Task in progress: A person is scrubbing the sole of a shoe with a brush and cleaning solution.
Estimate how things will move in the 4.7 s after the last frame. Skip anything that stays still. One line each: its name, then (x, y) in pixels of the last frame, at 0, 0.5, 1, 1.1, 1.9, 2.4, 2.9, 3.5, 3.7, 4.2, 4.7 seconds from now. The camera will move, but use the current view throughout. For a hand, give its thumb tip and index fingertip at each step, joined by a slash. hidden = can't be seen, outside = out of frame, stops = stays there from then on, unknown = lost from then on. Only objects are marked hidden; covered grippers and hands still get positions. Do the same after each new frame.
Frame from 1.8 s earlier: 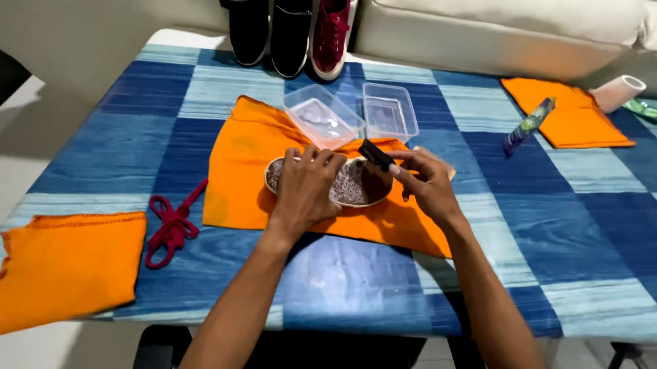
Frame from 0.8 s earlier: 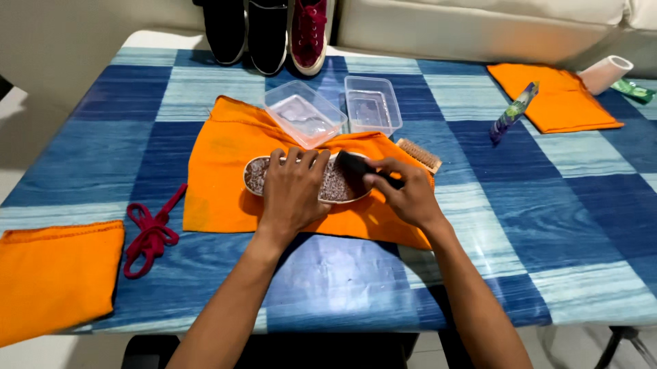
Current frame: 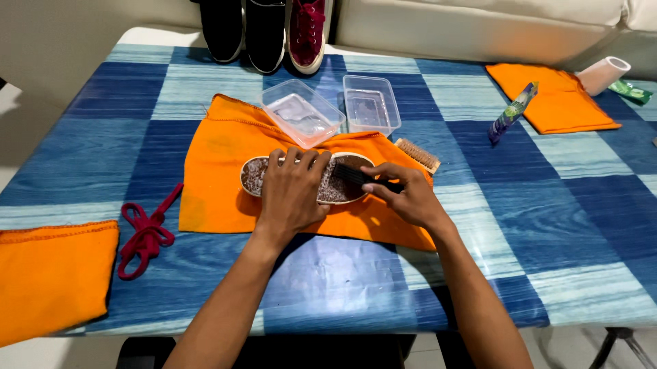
black scrubbing brush: (366, 180) (369, 175) (367, 177) (368, 169) (367, 182) (360, 186) (368, 184) (376, 171) (372, 179) (375, 180) (372, 188)
right hand: (364, 185)/(362, 170) (365, 180)/(363, 164) (364, 182)/(359, 164) (368, 177)/(364, 158) (366, 188)/(361, 171) (360, 193)/(353, 176) (367, 190)/(363, 173) (377, 177)/(373, 161) (371, 185)/(368, 169) (374, 186)/(369, 173) (375, 188)/(368, 179)

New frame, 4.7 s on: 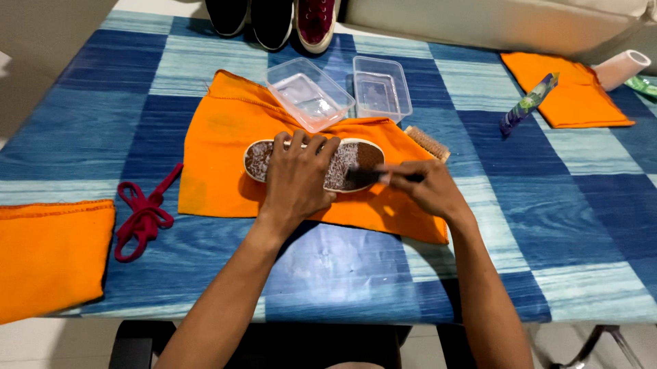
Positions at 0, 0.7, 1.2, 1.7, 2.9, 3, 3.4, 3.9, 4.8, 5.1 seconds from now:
black scrubbing brush: (381, 177) (379, 185) (382, 177) (379, 174) (361, 189) (361, 181) (361, 179) (362, 163) (359, 181) (374, 159)
left hand: (327, 195)/(337, 143) (327, 194)/(337, 143) (328, 195)/(336, 142) (335, 197)/(341, 142) (320, 191)/(339, 146) (322, 192)/(339, 144) (332, 191)/(329, 135) (332, 193)/(321, 147) (327, 194)/(325, 148) (340, 197)/(338, 140)
right hand: (384, 178)/(377, 168) (377, 190)/(371, 179) (382, 180)/(376, 172) (378, 179)/(375, 163) (361, 195)/(356, 182) (361, 185)/(356, 170) (359, 184)/(353, 168) (361, 169)/(356, 150) (361, 185)/(353, 168) (376, 163)/(371, 145)

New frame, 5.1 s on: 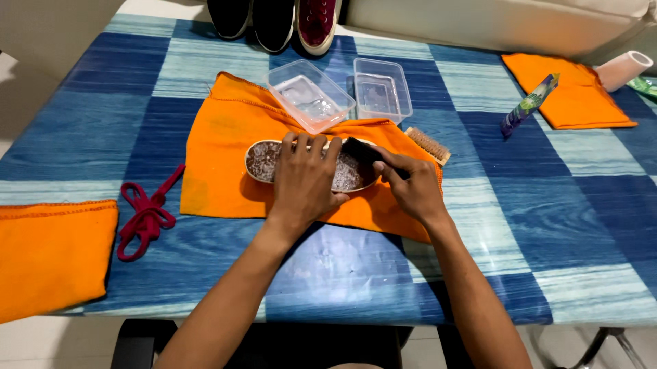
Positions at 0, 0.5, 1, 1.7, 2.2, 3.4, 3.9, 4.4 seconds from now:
black scrubbing brush: (375, 159) (380, 161) (370, 163) (379, 163) (390, 161) (373, 178) (369, 179) (365, 176)
right hand: (376, 164)/(371, 145) (384, 166)/(381, 142) (368, 166)/(367, 151) (380, 165)/(377, 151) (390, 163)/(387, 148) (374, 179)/(369, 169) (369, 180)/(364, 167) (363, 177)/(356, 163)

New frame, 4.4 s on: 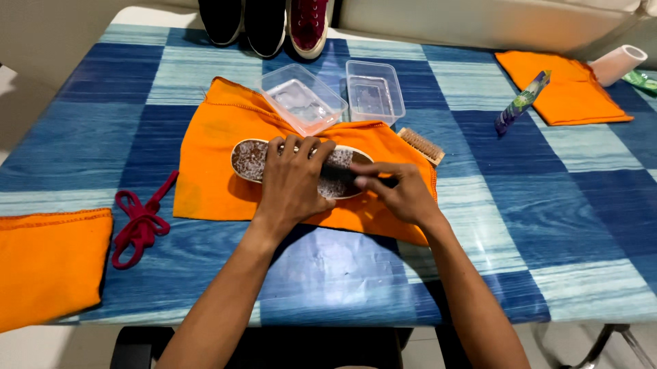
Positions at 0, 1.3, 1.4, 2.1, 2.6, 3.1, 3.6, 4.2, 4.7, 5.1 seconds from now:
black scrubbing brush: (357, 178) (353, 180) (362, 165) (371, 174) (371, 169) (373, 170) (359, 181) (361, 190) (354, 199) (355, 196)
left hand: (331, 202)/(332, 146) (334, 204)/(322, 132) (331, 205)/(323, 131) (330, 204)/(325, 135) (330, 209)/(336, 144) (334, 204)/(337, 139) (311, 204)/(329, 142) (314, 203)/(327, 146) (311, 200)/(328, 148) (310, 199)/(328, 147)
right hand: (355, 179)/(349, 165) (352, 182)/(346, 166) (364, 169)/(360, 153) (372, 177)/(367, 162) (377, 173)/(366, 159) (375, 170)/(366, 158) (354, 186)/(349, 166) (352, 197)/(349, 182) (345, 207)/(338, 190) (348, 205)/(339, 187)

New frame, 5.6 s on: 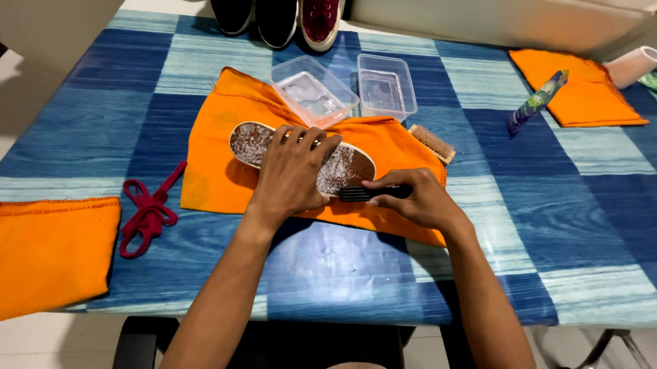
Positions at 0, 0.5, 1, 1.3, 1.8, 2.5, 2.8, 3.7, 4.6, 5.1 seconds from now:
black scrubbing brush: (374, 193) (371, 190) (367, 192) (368, 187) (366, 191) (362, 191) (360, 195) (358, 187) (352, 170) (364, 163)
left hand: (323, 199)/(338, 142) (322, 200)/(338, 142) (322, 201)/(336, 142) (322, 201)/(336, 143) (323, 199)/(337, 142) (317, 195)/(337, 142) (313, 192)/(338, 141) (321, 201)/(336, 142) (321, 203)/(331, 129) (319, 202)/(328, 122)
right hand: (368, 203)/(363, 185) (365, 197)/(360, 180) (361, 203)/(354, 184) (361, 196)/(355, 180) (359, 202)/(354, 184) (355, 200)/(349, 182) (354, 203)/(348, 182) (353, 194)/(350, 173) (345, 176)/(348, 157) (362, 169)/(364, 149)

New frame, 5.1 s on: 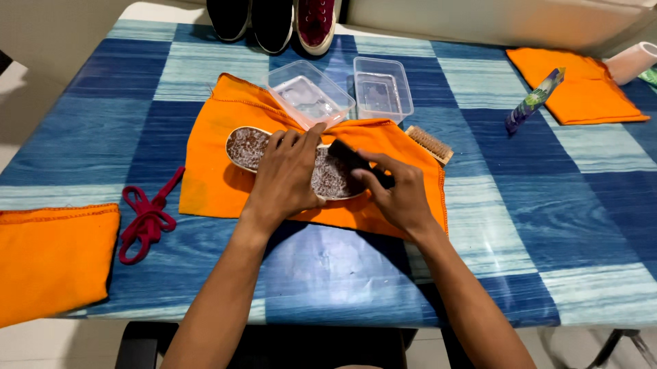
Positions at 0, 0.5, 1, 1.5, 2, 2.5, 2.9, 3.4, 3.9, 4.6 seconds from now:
black scrubbing brush: (360, 165) (371, 165) (374, 170) (372, 178) (366, 191) (371, 172) (362, 195) (365, 166) (357, 195) (365, 181)
left hand: (317, 205)/(324, 125) (320, 205)/(332, 142) stops
right hand: (358, 171)/(359, 152) (367, 172)/(367, 152) (370, 176)/(368, 157) (369, 185)/(364, 165) (365, 199)/(359, 178) (365, 183)/(363, 169) (355, 202)/(349, 187) (361, 174)/(359, 153) (354, 203)/(345, 186) (367, 183)/(356, 170)

